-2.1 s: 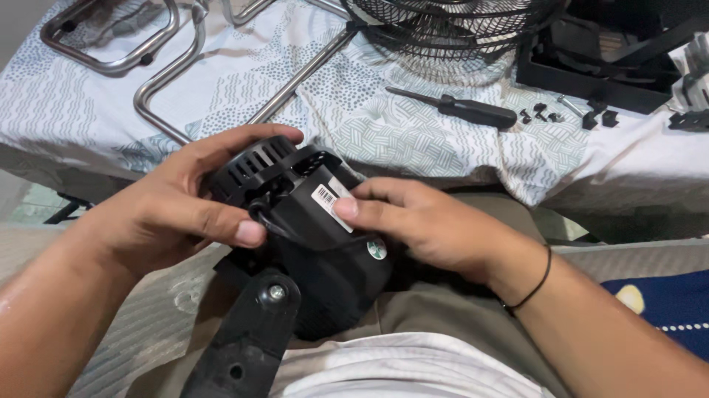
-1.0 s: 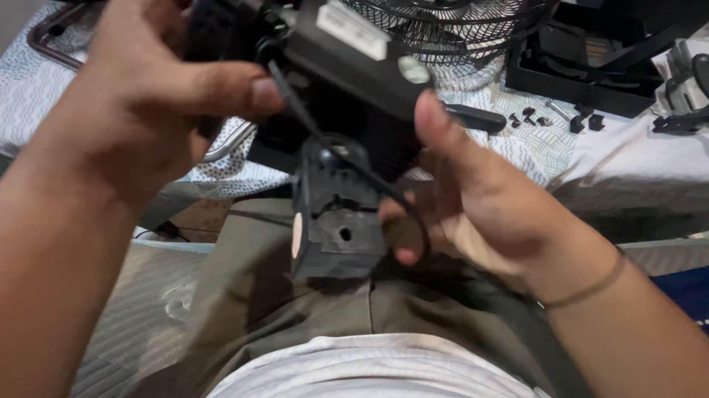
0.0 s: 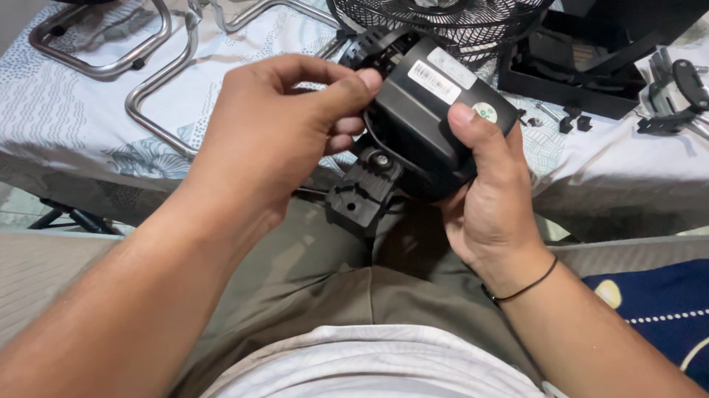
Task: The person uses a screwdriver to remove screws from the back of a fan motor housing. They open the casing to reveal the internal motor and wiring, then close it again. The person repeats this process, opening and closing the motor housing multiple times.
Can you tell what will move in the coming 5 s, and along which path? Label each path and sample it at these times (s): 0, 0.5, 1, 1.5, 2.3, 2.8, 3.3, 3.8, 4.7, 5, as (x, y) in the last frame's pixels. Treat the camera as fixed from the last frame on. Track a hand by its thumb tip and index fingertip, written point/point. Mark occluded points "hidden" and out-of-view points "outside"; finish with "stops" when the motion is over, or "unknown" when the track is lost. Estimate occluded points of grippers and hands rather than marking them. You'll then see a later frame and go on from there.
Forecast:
black fan motor housing with bracket: (434, 119) (430, 134) (427, 146) (425, 151) (427, 146) (429, 145) (437, 141) (442, 143) (425, 155) (427, 154)
black vented motor cover: (371, 52) (366, 72) (365, 92) (362, 96) (367, 92) (362, 88) (370, 78) (370, 89) (348, 136) (348, 138)
black power cord: (377, 144) (378, 179) (360, 202) (370, 195) (378, 179) (389, 187) (413, 170) (419, 171) (413, 201) (417, 197)
left hand: (374, 74)/(363, 85) (344, 119)/(359, 126) (343, 132)/(353, 146) (347, 135)/(356, 152) (344, 132)/(346, 137) (356, 140)/(365, 145) (387, 136)/(380, 127) (358, 89)/(329, 93) (371, 97)/(376, 102) (382, 100)/(387, 118)
right hand: (462, 113)/(444, 87) (462, 122)/(435, 98) (460, 125)/(424, 112) (457, 128)/(441, 114) (460, 127)/(435, 117) (461, 127)/(430, 121) (482, 116)/(429, 115) (483, 119)/(434, 116) (469, 123)/(420, 135) (474, 123)/(415, 127)

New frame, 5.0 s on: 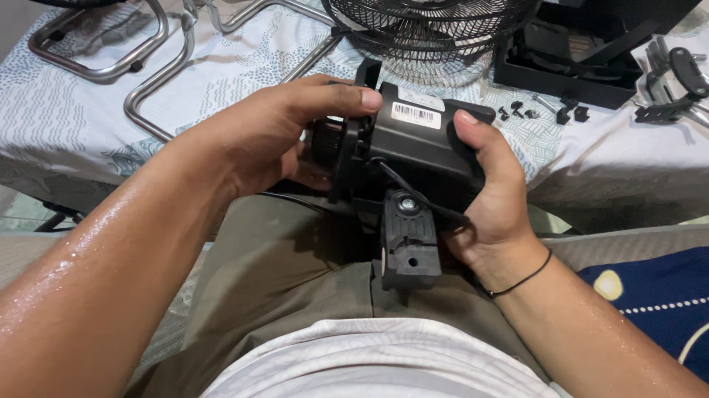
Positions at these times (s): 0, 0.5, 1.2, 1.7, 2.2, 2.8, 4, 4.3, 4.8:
black fan motor housing with bracket: (421, 149) (421, 150) (421, 149) (427, 139) (436, 139) (430, 133) (435, 97) (450, 97) (477, 87)
black vented motor cover: (341, 135) (342, 139) (338, 137) (348, 110) (367, 90) (350, 107) (326, 66) (341, 76) (391, 72)
black power cord: (412, 192) (412, 187) (412, 189) (426, 142) (436, 133) (415, 173) (400, 175) (412, 171) (431, 150)
left hand: (374, 95)/(381, 114) (369, 100)/(372, 123) (366, 106)/(362, 126) (378, 61)/(378, 111) (403, 122)/(401, 69) (374, 153)/(365, 90) (333, 53)/(341, 23) (348, 46)/(361, 63) (340, 27)/(360, 42)
right hand: (467, 116)/(409, 122) (470, 112)/(409, 121) (466, 111)/(403, 123) (475, 104)/(405, 113) (482, 106)/(409, 108) (485, 109)/(416, 102) (475, 90)/(465, 46) (497, 87)/(481, 37) (554, 64)/(476, 46)

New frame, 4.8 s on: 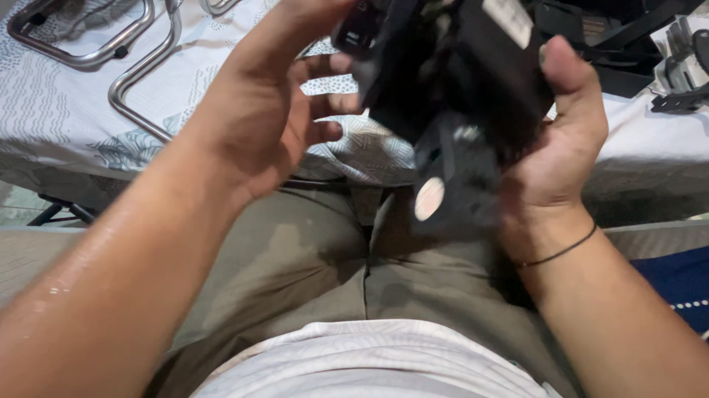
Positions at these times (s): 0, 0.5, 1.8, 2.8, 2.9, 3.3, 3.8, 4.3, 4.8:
black fan motor housing with bracket: (482, 72) (362, 126) (309, 155) (316, 164) (314, 167) (311, 189) (308, 204) (307, 211) (307, 211)
black vented motor cover: (388, 55) (292, 47) (404, 57) (372, 69) (361, 71) (361, 108) (338, 108) (351, 78) (339, 82)
black power cord: (431, 141) (453, 116) (405, 180) (420, 180) (418, 174) (413, 155) (419, 180) (407, 103) (411, 108)
left hand: (330, 4)/(355, 22) (330, 174)/(362, 100) (287, 244)/(340, 129) (303, 235)/(337, 151) (297, 234)/(332, 154) (293, 221)/(308, 163) (297, 215)/(316, 132) (356, 128)/(329, 129) (357, 117)/(335, 117)
right hand: (568, 46)/(482, 26) (423, 140)/(408, 103) (453, 79)/(422, 75) (424, 124)/(423, 135) (421, 109)/(426, 137) (417, 94)/(420, 135) (398, 117)/(396, 127) (383, 105)/(382, 98) (389, 110)/(390, 100)

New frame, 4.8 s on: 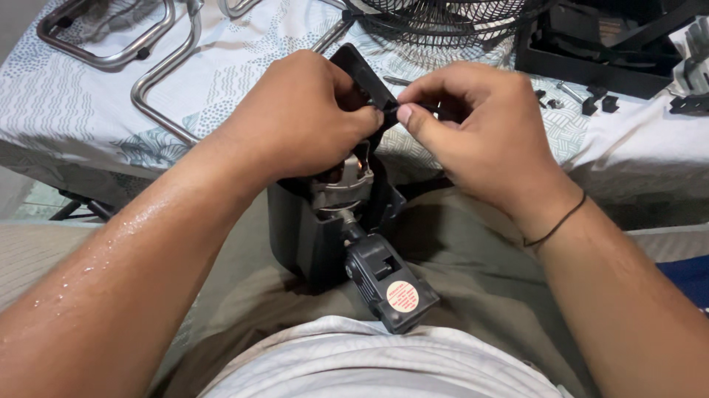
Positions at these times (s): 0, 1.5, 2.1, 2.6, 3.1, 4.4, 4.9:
black vented motor cover: (354, 83) (332, 92) (336, 94) (336, 86) (338, 89) (345, 87) (348, 88)
black power cord: (427, 109) (430, 126) (403, 124) (400, 119) (391, 118) (408, 115) (426, 122)
left hand: (372, 118)/(351, 118) (357, 121)/(340, 127) (359, 124)/(342, 125) (364, 118)/(350, 131) (364, 121)/(350, 127) (369, 123)/(354, 134) (372, 123)/(347, 143)
right hand: (404, 111)/(406, 102) (470, 150)/(461, 128) (421, 126)/(422, 120) (411, 128)/(402, 108) (393, 121)/(401, 106) (397, 124)/(408, 109) (394, 119)/(407, 111)

